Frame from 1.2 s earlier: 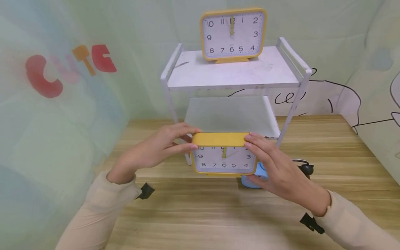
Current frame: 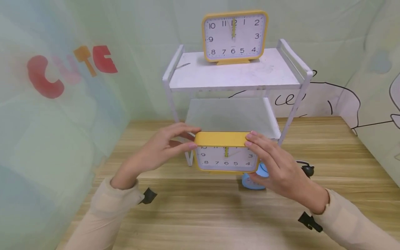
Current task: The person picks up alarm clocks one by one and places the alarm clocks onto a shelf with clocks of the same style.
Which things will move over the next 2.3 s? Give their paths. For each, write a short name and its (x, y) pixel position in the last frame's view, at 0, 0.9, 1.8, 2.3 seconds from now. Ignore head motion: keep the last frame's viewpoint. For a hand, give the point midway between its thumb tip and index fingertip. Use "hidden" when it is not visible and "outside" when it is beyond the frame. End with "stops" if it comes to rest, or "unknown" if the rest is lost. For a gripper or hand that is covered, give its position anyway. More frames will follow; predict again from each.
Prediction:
yellow rectangular alarm clock: (226, 153) (231, 150) (232, 138) (234, 116)
left hand: (191, 139) (169, 118) (172, 121) (172, 121)
right hand: (240, 157) (245, 153) (248, 139) (254, 120)

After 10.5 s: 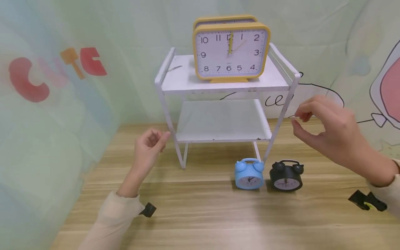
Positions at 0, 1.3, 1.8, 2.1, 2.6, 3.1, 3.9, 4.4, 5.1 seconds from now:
left hand: (160, 138) (185, 174) (188, 176) (193, 175) (215, 165) (241, 158) (243, 159) (243, 160) (238, 155)
right hand: (287, 120) (267, 170) (262, 174) (260, 175) (254, 182) (256, 186) stops

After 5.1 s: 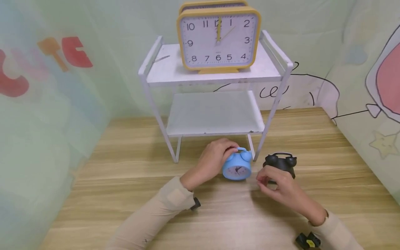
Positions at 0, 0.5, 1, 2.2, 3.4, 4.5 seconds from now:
blue twin-bell alarm clock: (237, 166) (232, 161) (221, 156) (210, 154) (213, 157) (211, 157)
left hand: (230, 149) (224, 144) (212, 137) (201, 134) (204, 137) (203, 138)
right hand: (249, 182) (247, 183) (244, 184) (235, 174) (203, 164) (200, 160)

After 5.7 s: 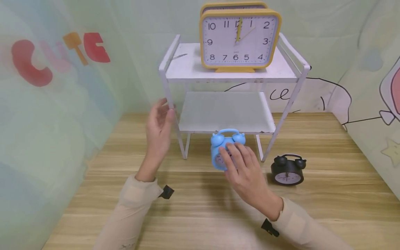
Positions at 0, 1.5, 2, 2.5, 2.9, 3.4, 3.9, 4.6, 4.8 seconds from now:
blue twin-bell alarm clock: (227, 151) (220, 134) (215, 123) (207, 111) (201, 106) (198, 104) stops
right hand: (218, 155) (210, 138) (204, 127) (196, 112) (188, 107) (186, 103) (185, 102) (187, 103) (187, 106)

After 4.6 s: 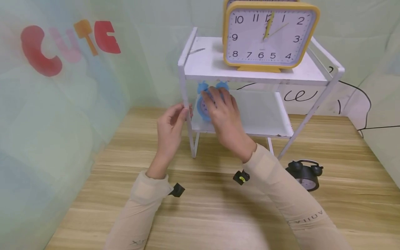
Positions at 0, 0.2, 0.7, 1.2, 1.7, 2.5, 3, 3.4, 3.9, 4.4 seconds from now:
left hand: (182, 108) (181, 108) (182, 108) (182, 108) (182, 108) (181, 107) (177, 113) (208, 136) (233, 168) (243, 168)
right hand: (201, 101) (201, 104) (202, 102) (202, 104) (201, 111) (236, 141) (244, 152) (247, 161) (253, 166) (265, 168)

